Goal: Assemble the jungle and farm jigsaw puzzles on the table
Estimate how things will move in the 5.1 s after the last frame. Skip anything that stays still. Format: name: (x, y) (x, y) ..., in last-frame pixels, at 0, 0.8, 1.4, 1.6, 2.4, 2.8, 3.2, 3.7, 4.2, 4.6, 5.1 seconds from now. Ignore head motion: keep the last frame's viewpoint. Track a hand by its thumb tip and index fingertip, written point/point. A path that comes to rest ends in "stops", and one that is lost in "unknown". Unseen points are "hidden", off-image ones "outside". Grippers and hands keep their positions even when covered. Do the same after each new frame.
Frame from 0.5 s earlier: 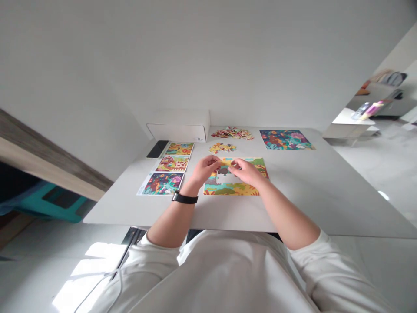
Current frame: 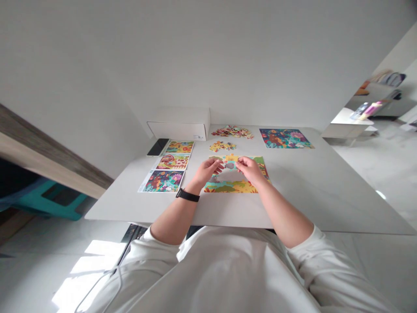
yellow, teal and grey puzzle piece: (230, 163) (228, 163) (222, 168) (222, 172) (220, 175) stops
left hand: (222, 159)/(223, 164) (227, 169)/(223, 172) (221, 169)/(219, 169) (220, 171)/(218, 172) (216, 173)/(216, 170) (217, 173)/(216, 170) (213, 169)/(214, 167) (216, 178)/(216, 172) unknown
right hand: (234, 163)/(237, 165) (233, 165)/(234, 160) (226, 173)/(224, 167) (226, 176)/(224, 170) (226, 175)/(223, 170) (225, 177)/(223, 171) (227, 178)/(225, 176) (227, 184)/(226, 185) (230, 176)/(227, 174) (247, 159)/(246, 152) (251, 157)/(251, 149)

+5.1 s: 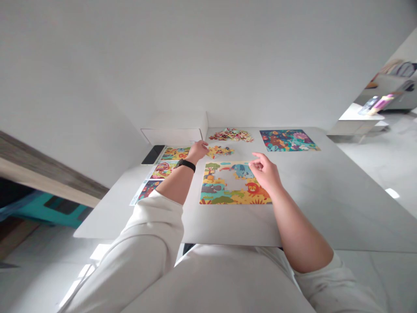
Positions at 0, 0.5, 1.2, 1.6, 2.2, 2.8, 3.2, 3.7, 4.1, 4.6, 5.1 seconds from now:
mostly yellow puzzle piece: (212, 152) (233, 152) (244, 166) (241, 168) (240, 170) (243, 177) (243, 182) (242, 183) stops
left hand: (209, 152)/(207, 147) (226, 151)/(223, 149) (227, 162)/(225, 163) (238, 171)/(233, 169) (236, 175)/(233, 165) (238, 185)/(241, 174) (237, 190)/(242, 184) (237, 188)/(241, 185) (238, 190)/(242, 190) stops
right hand: (250, 165)/(251, 155) (253, 158)/(252, 154) (246, 165)/(247, 161) (243, 167)/(244, 163) (242, 169)/(243, 165) (245, 173)/(244, 172) (245, 181)/(243, 178) (245, 182)/(244, 179) (247, 180)/(244, 178) (247, 180)/(247, 179) (246, 185)/(246, 179)

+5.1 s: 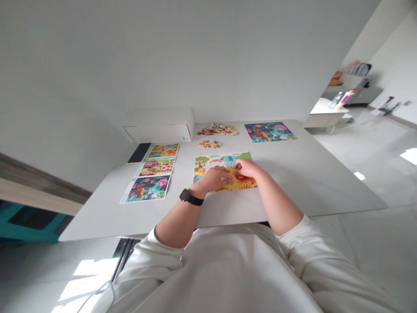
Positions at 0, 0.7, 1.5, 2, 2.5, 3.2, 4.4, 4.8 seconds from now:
yellow puzzle piece with dark blue figure: (218, 144) (218, 144) (218, 144) (223, 145) (221, 162) (225, 159) (222, 170) (221, 171)
left hand: (229, 181)/(231, 181) (214, 156)/(211, 158) (218, 149)/(216, 141) (223, 145)/(219, 139) (220, 159)/(217, 160) (214, 155)/(210, 164) (219, 171)/(215, 170) (219, 171)/(216, 171)
right hand: (234, 175)/(234, 169) (234, 170)/(235, 169) (236, 162)/(233, 163) (237, 153)/(234, 153) (221, 162)/(222, 163) (225, 158)/(228, 160) (222, 174)/(223, 171) (223, 175)/(222, 170)

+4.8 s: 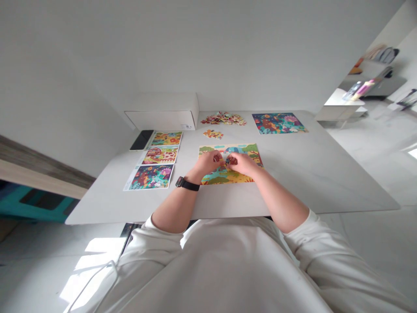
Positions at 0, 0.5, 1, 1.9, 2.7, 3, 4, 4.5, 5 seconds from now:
left hand: (223, 162)/(220, 162) (222, 164)/(221, 162) (223, 167)/(221, 162) (218, 162)/(220, 162) (219, 163)/(220, 162) (218, 163)/(220, 162) (220, 163)/(220, 163) (209, 134)/(206, 140) (209, 138)/(212, 127)
right hand: (228, 167)/(226, 162) (228, 167)/(228, 162) (229, 167)/(227, 162) (229, 169)/(226, 165) (226, 170)/(223, 166) (228, 168)/(225, 167) (228, 169)/(230, 171) stops

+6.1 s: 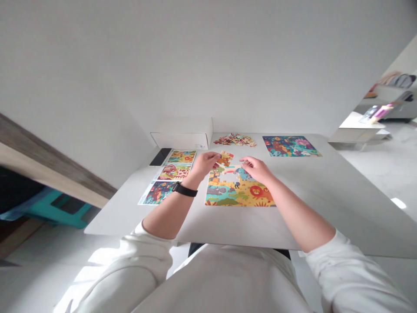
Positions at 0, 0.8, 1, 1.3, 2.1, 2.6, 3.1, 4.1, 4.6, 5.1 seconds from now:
yellow and orange puzzle piece: (225, 159) (226, 171) (226, 170) (225, 170) (221, 170) (220, 175) (221, 179) stops
left hand: (221, 155)/(220, 158) (223, 168)/(221, 172) (221, 166)/(219, 169) (222, 169)/(218, 167) (218, 167)/(212, 166) (211, 167)/(211, 165) (216, 175)/(216, 171) (217, 175)/(217, 172) (217, 175)/(217, 172) (219, 180)/(218, 171)
right hand: (239, 166)/(238, 163) (229, 171)/(228, 168) (230, 170)/(229, 169) (228, 171)/(229, 169) (230, 174)/(225, 165) (229, 178)/(223, 173) (229, 180)/(224, 178) (229, 180)/(224, 180) stops

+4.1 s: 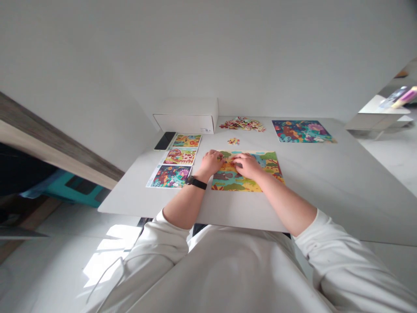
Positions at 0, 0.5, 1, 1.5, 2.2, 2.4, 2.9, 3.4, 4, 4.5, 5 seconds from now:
yellow puzzle piece with red-brown patches: (234, 141) (234, 141) (234, 141) (234, 141) (234, 141) (232, 140) (236, 137) (248, 151) (243, 165) (240, 158) (238, 157)
left hand: (223, 160)/(223, 157) (223, 160)/(223, 157) (225, 165)/(224, 156) (226, 164)/(225, 156) (218, 147)/(218, 150) (220, 147)/(217, 151) (226, 148)/(224, 152) (230, 151)/(225, 160) (240, 162)/(237, 161) (238, 156)/(233, 160) (236, 153)/(230, 157)
right hand: (236, 166)/(230, 165) (234, 168)/(230, 169) (235, 168)/(230, 167) (236, 169)/(236, 171) (240, 144)/(240, 140) (235, 145)/(237, 142) (239, 140)/(242, 137) (251, 149)/(253, 147) (243, 157)/(243, 154) (244, 155)/(244, 157) (243, 161)/(242, 154)

